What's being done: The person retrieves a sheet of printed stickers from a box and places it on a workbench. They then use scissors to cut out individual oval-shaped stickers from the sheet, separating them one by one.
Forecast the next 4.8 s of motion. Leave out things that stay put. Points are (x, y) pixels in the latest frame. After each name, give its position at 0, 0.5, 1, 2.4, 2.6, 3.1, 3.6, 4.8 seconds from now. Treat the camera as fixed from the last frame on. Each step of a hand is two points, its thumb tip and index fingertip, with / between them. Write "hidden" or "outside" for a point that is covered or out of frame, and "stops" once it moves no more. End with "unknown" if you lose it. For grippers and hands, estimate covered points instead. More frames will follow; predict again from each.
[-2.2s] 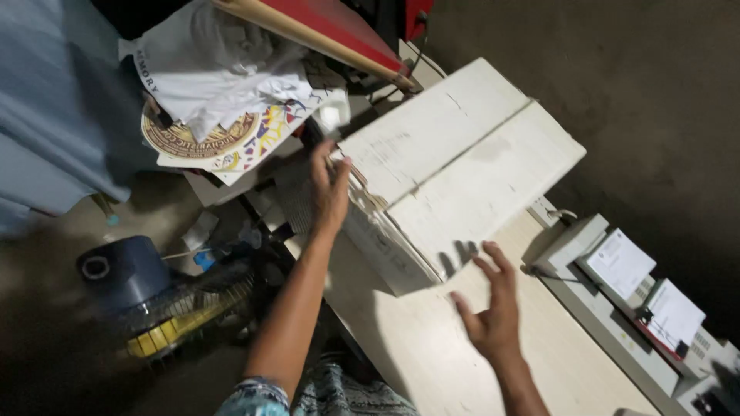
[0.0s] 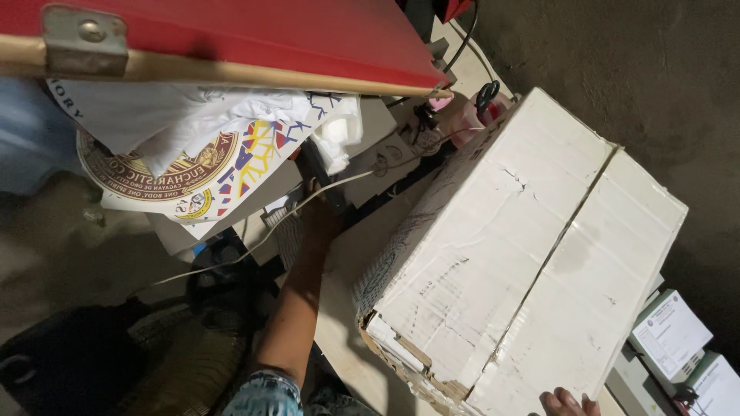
left hand: (341, 201)/(319, 185) (322, 189)/(314, 180) (337, 199)/(332, 202) (332, 176)/(328, 175) (324, 173)/(321, 180) (332, 179)/(330, 177) (343, 184)/(344, 168) outside

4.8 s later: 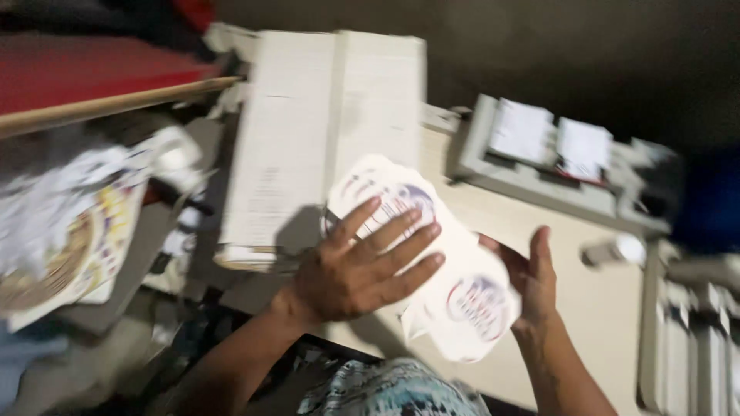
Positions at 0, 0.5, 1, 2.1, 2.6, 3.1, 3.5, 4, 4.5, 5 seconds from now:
white K&E cardboard box: (324, 144) (324, 144) (356, 136) (385, 128) stops
stack of printed sticker strips: (428, 257) outside (653, 317) (714, 342) outside stops
sticker strip with two heart logos: hidden hidden hidden hidden (515, 328) (516, 335) (515, 325) (495, 319) (495, 316) (504, 292)
left hand: (413, 267)/(435, 251) (486, 290)/(527, 288) (437, 231)/(442, 202) (484, 333)/(491, 315) (498, 350)/(511, 330) (490, 347)/(503, 328) (511, 330)/(506, 314) (498, 309)/(494, 310) (498, 306)/(496, 302) (505, 279)/(506, 268)
right hand: (550, 230)/(471, 237) (523, 285)/(510, 272) (511, 287)/(508, 284) (524, 309)/(539, 303) (527, 311)/(539, 315) (536, 319)/(533, 320) (536, 322)/(528, 319) outside outside (580, 385)/(585, 373)

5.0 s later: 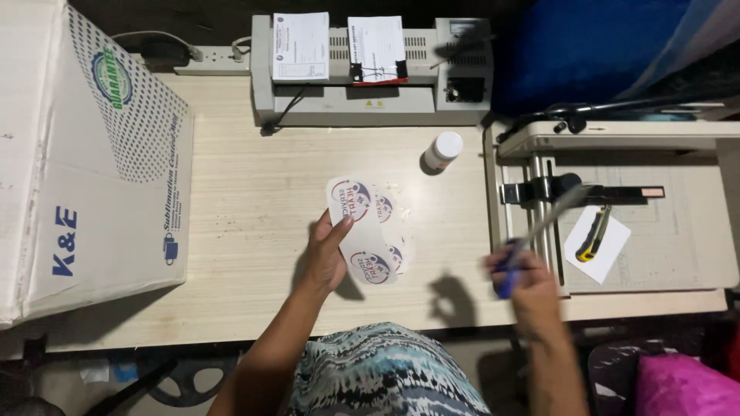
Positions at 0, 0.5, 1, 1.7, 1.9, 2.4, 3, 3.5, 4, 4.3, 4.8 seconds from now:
sticker strip with two heart logos: (361, 232) (364, 230) (365, 229) (367, 229) (369, 232) (365, 237) (356, 236) (369, 223) (371, 238) (387, 231) (345, 204)
blue-handled scissors: (530, 240) (418, 220) (404, 232) (401, 224) (402, 223) (407, 223) (420, 216) (440, 207) (439, 194) (441, 181) (410, 199)
left hand: (351, 220)/(356, 203) (354, 208)/(361, 218) (361, 209)/(365, 222) (362, 212)/(366, 227) (365, 213)/(368, 227) (363, 208)/(370, 221) (366, 206)/(369, 220) (388, 198)/(385, 210) (392, 220)/(391, 223) (343, 177)/(376, 195) (379, 213)/(376, 205)
right hand: (497, 272)/(503, 254) (409, 276)/(408, 259) (386, 288)/(391, 269) (384, 279)/(387, 265) (384, 275)/(387, 265) (393, 278)/(400, 275) (419, 282)/(422, 280) (431, 271)/(437, 272) (422, 242)/(424, 248) (417, 226)/(415, 223) (389, 244)/(393, 242)

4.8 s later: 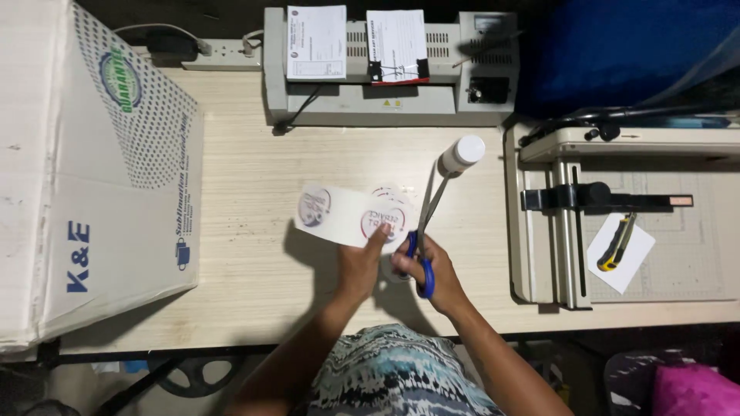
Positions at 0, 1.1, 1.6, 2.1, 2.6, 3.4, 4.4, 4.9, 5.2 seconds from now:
sticker strip with two heart logos: (350, 216) (334, 188) (338, 182) (349, 195) (374, 243) (370, 253) (358, 255) (347, 259) (361, 278)
blue-handled scissors: (423, 235) (417, 244) (425, 249) (417, 260) (418, 243) (408, 250) (428, 256) (431, 262) (423, 228)
left hand: (387, 227)/(384, 216) (381, 210)/(380, 204) (379, 216)/(375, 207) (376, 224)/(373, 212) (380, 236)/(381, 232) (379, 220)/(376, 237) (379, 225)/(369, 241) (377, 237)/(363, 243) (390, 259)/(386, 259)
right hand: (397, 259)/(402, 255) (404, 275)/(406, 273) (418, 277)/(423, 278) (419, 285)/(417, 287) (398, 266)/(406, 261) (394, 282)/(399, 274) (428, 288)/(429, 284) (436, 290)/(443, 287) (407, 256)/(409, 250)

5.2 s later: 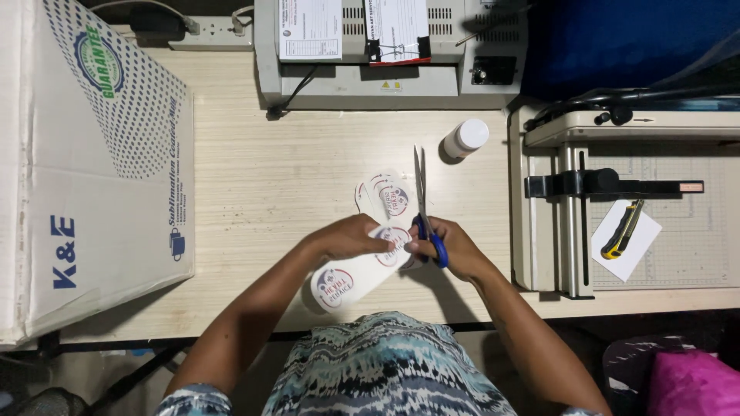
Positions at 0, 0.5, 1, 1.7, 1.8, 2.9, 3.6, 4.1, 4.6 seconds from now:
sticker strip with two heart logos: (361, 267) (355, 206) (336, 184) (336, 187) (335, 188) (339, 171) (361, 183) (371, 214) (302, 207)
blue-handled scissors: (424, 216) (437, 212) (407, 241) (405, 238) (404, 238) (419, 241) (427, 244) (416, 220) (447, 226)
left hand: (391, 248)/(387, 248) (406, 243)/(410, 225) (381, 205)/(382, 199) (384, 204)/(388, 205) (384, 205)/(388, 204) (383, 204)/(385, 200) (382, 222)/(382, 219) (373, 228)/(373, 217) (299, 213)/(290, 201)
right hand: (408, 245)/(410, 239) (408, 229)/(409, 232) (387, 270)/(390, 265) (383, 267)/(386, 261) (383, 266)/(385, 261) (411, 271)/(415, 272) (418, 272)/(422, 272) (396, 242)/(401, 236) (428, 240)/(437, 245)

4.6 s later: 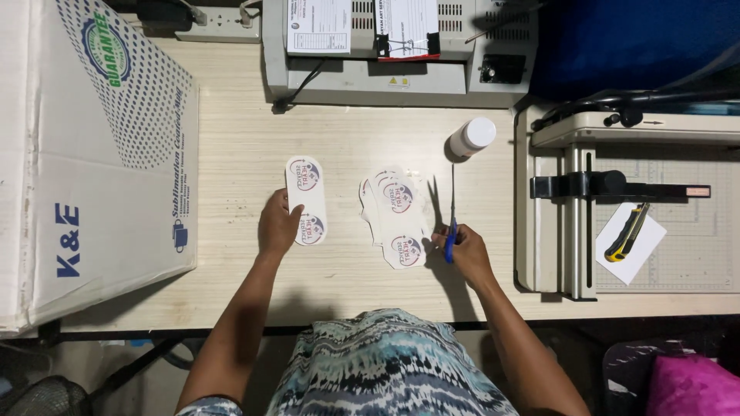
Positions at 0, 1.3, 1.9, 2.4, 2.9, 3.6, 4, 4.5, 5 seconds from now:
sticker strip with two heart logos: (400, 221) (400, 221) (413, 221) (427, 205) (434, 204) (395, 214) (396, 218) (394, 221) (385, 222)
blue-handled scissors: (452, 222) (401, 201) (432, 189) (476, 179) (483, 184) (433, 220) (432, 218) (432, 220) (441, 227)
left hand: (302, 207)/(293, 195) (392, 244)/(393, 215) (393, 244)/(391, 214) (417, 218)/(408, 200) (406, 211)/(400, 185) (391, 185)/(391, 194) (396, 190)/(392, 203) (395, 191)/(391, 202) (388, 193)/(386, 205)
right hand: (432, 235)/(442, 241) (415, 222)/(419, 201) (423, 206)/(427, 200) (441, 198)/(452, 196) (448, 201)/(459, 200) (412, 249)/(415, 242) (409, 249)/(414, 244) (409, 248)/(416, 251) (429, 255)/(434, 257)

